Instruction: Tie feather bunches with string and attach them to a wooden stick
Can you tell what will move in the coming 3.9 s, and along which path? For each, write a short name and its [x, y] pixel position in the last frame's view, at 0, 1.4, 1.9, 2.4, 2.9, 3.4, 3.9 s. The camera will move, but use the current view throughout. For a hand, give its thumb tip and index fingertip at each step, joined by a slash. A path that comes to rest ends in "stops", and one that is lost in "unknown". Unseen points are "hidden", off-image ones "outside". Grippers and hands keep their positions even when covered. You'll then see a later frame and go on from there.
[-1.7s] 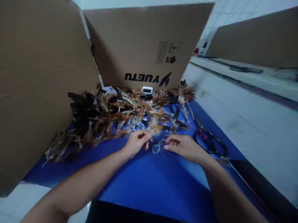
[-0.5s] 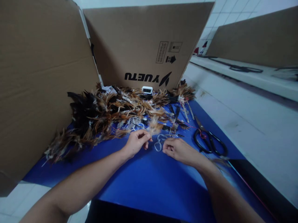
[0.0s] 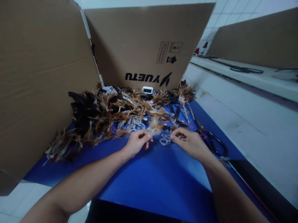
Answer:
small tan feather bunch: [155, 127] [155, 128] [156, 128] [149, 122] [148, 120] [146, 118] [158, 130]
white string: [165, 140] [174, 136] [168, 144] [163, 151] stops
single brown feather: hidden hidden hidden hidden hidden [162, 123] [166, 129]
left hand: [152, 135]/[152, 140] [152, 135]/[151, 140] [152, 135]/[153, 140] [149, 130]/[148, 135] [148, 129]/[148, 133] [146, 128]/[146, 133] [152, 137]/[152, 142]
right hand: [172, 137]/[172, 139] [178, 127]/[179, 128] [168, 135]/[166, 135] [164, 136]/[159, 134] [157, 135]/[156, 136] [162, 132]/[164, 135] [158, 134]/[158, 132]

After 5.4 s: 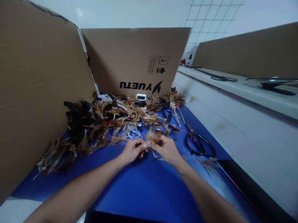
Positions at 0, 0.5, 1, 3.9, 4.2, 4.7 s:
small tan feather bunch: [153, 138] [153, 137] [150, 134] [146, 126] stops
left hand: [149, 144]/[147, 150] [149, 146]/[148, 151] [147, 141]/[146, 146] [145, 136]/[145, 139] stops
right hand: [148, 144]/[148, 139] [149, 145]/[148, 140] [151, 144]/[151, 135] [196, 161]/[207, 150] [173, 124]/[173, 121] [173, 131]/[168, 128]

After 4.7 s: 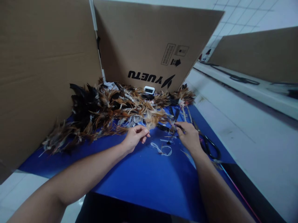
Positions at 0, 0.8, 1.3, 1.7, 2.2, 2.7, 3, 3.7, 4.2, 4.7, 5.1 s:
small tan feather bunch: [151, 120] [152, 120] [152, 121] [153, 121] [158, 127] [163, 138] [165, 137] [163, 136] stops
left hand: [149, 130]/[149, 133] [150, 130]/[148, 134] [150, 131]/[149, 134] [150, 130]/[149, 134] [154, 135]/[152, 140] [157, 142]/[155, 147] stops
right hand: [178, 128]/[174, 124] [177, 129]/[173, 128] [182, 125]/[186, 121] [178, 127]/[180, 123] [165, 131]/[166, 129] [158, 138]/[159, 135] [164, 138]/[163, 133] [163, 137]/[164, 135] [163, 139]/[162, 137] stops

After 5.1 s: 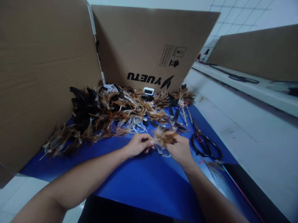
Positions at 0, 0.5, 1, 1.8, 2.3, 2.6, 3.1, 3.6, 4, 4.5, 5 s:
small tan feather bunch: [162, 136] [162, 136] [161, 136] [160, 136] [160, 134] [159, 133] [157, 130] [157, 130] [156, 128] [154, 125] [152, 123]
single dark feather: hidden hidden hidden hidden hidden hidden [174, 127] [174, 125] [174, 124] [174, 122] [177, 117]
left hand: [157, 142]/[154, 146] [157, 142]/[154, 146] [156, 142]/[154, 146] [157, 143]/[154, 147] [155, 140]/[153, 145] [155, 140]/[153, 144] [153, 137]/[152, 140] [153, 137]/[152, 140] [153, 137]/[152, 139] [152, 135]/[151, 138] [150, 132]/[150, 136]
right hand: [163, 139]/[161, 138] [161, 140]/[160, 137] [160, 140]/[159, 137] [161, 140]/[158, 138] [161, 136]/[160, 140] [158, 137]/[159, 137] [159, 137]/[160, 136] [158, 139]/[163, 140] [160, 136]/[166, 138] [165, 132]/[169, 133] [173, 128]/[175, 128]

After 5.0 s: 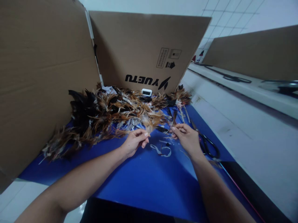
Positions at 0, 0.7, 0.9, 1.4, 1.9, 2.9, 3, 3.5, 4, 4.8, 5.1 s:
small tan feather bunch: [150, 123] [149, 124] [150, 124] [157, 133] [155, 129] stops
white string: [161, 151] [154, 145] [161, 142] [161, 150] [160, 147] [158, 147] [159, 148] [166, 153] [167, 153] [162, 150] [162, 150]
left hand: [149, 133]/[149, 136] [149, 133]/[149, 136] [150, 133]/[149, 136] [154, 140]/[153, 143] [152, 138]/[152, 141] [153, 139]/[152, 143] stops
right hand: [172, 128]/[174, 128] [156, 146]/[155, 148] [160, 138]/[160, 142] [156, 140]/[157, 140] [158, 139]/[161, 141] [162, 135]/[165, 136] [163, 135]/[165, 136] [159, 138]/[159, 137] [160, 135]/[164, 142] [163, 132]/[163, 137] [161, 135]/[162, 137]

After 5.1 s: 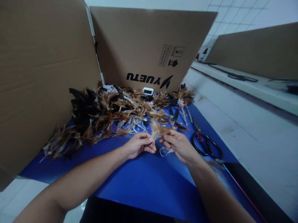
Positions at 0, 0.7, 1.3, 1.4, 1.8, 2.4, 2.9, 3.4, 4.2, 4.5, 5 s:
right hand: [162, 135]/[163, 136] [161, 137]/[162, 141] [162, 136]/[162, 139] [161, 137]/[162, 139] [161, 138]/[161, 141] [161, 139]/[162, 142] [161, 138]/[161, 141] [161, 138]/[160, 141] [159, 139]/[160, 143] stops

